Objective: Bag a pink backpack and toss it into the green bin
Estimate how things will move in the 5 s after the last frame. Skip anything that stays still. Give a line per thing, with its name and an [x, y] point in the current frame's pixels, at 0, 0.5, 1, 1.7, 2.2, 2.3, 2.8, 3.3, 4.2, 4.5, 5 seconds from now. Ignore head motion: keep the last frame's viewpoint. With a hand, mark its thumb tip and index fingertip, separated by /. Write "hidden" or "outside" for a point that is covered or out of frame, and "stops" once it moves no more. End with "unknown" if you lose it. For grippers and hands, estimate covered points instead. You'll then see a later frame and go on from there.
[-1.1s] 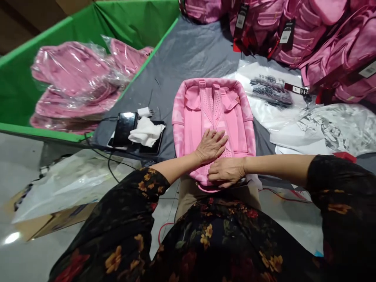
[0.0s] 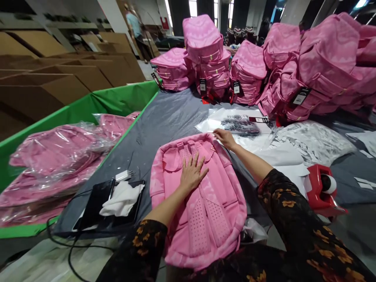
pink backpack: [198, 197] [199, 196] [200, 197] [200, 207] stops
clear plastic bag: [235, 125] [234, 127] [224, 123] [207, 163] [204, 176] [202, 174] [208, 167] [191, 114] [198, 171] [209, 197] [206, 201]
left hand: [207, 169]/[204, 157] [206, 170]/[204, 158] [207, 166]/[205, 157] [198, 180]/[191, 191] [187, 172]/[187, 164] [174, 173]/[177, 169] [160, 177]/[159, 176] [124, 126]/[122, 131] [136, 209]/[139, 197] [147, 277]/[151, 259] unknown
right hand: [215, 136]/[212, 136] [230, 134]/[230, 137] [219, 115]/[222, 122] [219, 140]/[225, 149] [206, 191]/[208, 173] [228, 180]/[222, 169] [255, 167]/[261, 168] [225, 128]/[229, 127] [244, 175]/[238, 168] [268, 232]/[257, 218] [257, 226]/[256, 230]

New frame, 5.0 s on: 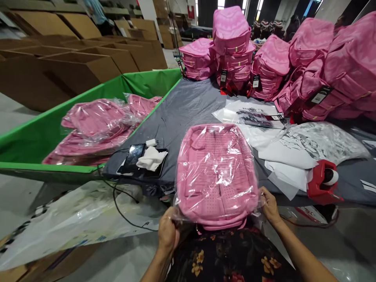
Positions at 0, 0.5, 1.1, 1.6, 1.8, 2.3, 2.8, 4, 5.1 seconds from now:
pink backpack: [216, 174] [213, 154] [212, 139] stops
clear plastic bag: [216, 174] [215, 159] [211, 150] [210, 152] [210, 151] [214, 148] [217, 151] [213, 150] [212, 157]
small white paper sheet: [255, 206] [255, 206] [246, 185] [248, 184] [251, 194] [250, 208] [253, 210] hidden hidden
right hand: [258, 198]/[256, 203] [248, 177]/[248, 183] [244, 182]/[251, 180] [247, 200]/[255, 182] [250, 203]/[250, 192] [253, 206]/[249, 202] [264, 213]/[258, 203] [270, 184]/[267, 185] [278, 195]/[279, 192]

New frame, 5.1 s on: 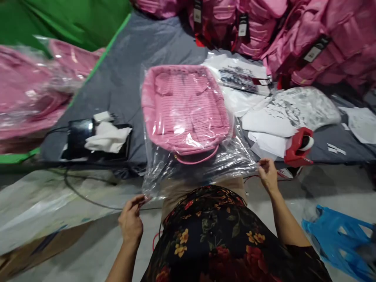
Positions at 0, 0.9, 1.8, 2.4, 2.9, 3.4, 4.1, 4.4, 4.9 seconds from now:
clear plastic bag: [192, 129] [192, 124] [193, 119] [194, 119] [194, 118] [188, 117] [187, 115] [191, 118] [188, 118]
left hand: [138, 198]/[143, 195] [140, 176]/[139, 170] [150, 154]/[144, 149] [191, 151]/[188, 155] [191, 146]/[186, 151] [190, 146]/[185, 152] [190, 147]/[184, 150] [191, 146]/[186, 151] [191, 144]/[186, 148]
right hand: [259, 164]/[261, 161] [254, 150]/[254, 146] [253, 135]/[248, 137] [255, 134]/[250, 137] [260, 136]/[259, 139] [309, 152]/[306, 160] [301, 161]/[305, 172] [293, 146]/[290, 153] [209, 139]/[211, 132]

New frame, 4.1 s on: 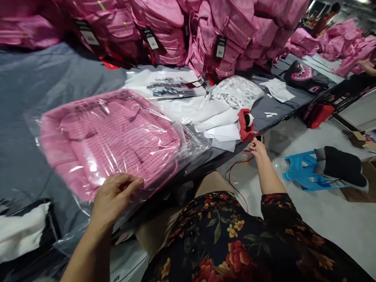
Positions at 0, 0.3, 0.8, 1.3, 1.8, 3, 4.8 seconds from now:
pink backpack: [112, 145] [120, 144] [118, 146] [119, 145] [123, 144] [122, 145] [120, 142]
clear plastic bag: [117, 149] [125, 149] [122, 152] [123, 150] [128, 146] [126, 148] [117, 150]
left hand: [141, 180]/[138, 187] [142, 178]/[140, 186] [143, 176]/[140, 183] [136, 184]/[136, 186] [109, 194]/[115, 195] [109, 193]/[115, 196] [56, 189]/[62, 188]
right hand: [250, 133]/[256, 140] [231, 127]/[234, 134] [161, 159]/[160, 151] [163, 170]/[166, 158] [209, 125]/[213, 125] [246, 131]/[252, 140] [156, 146]/[167, 143]

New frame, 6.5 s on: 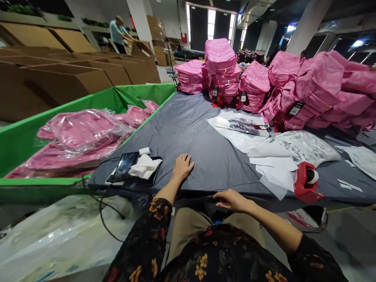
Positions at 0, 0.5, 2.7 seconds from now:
stack of pink backpacks: [222, 72] [222, 72] [156, 19]
left hand: [194, 162]/[192, 157] [194, 147]/[193, 145] [190, 117]/[183, 104]
right hand: [218, 205]/[214, 201] [223, 171]/[219, 171] unknown

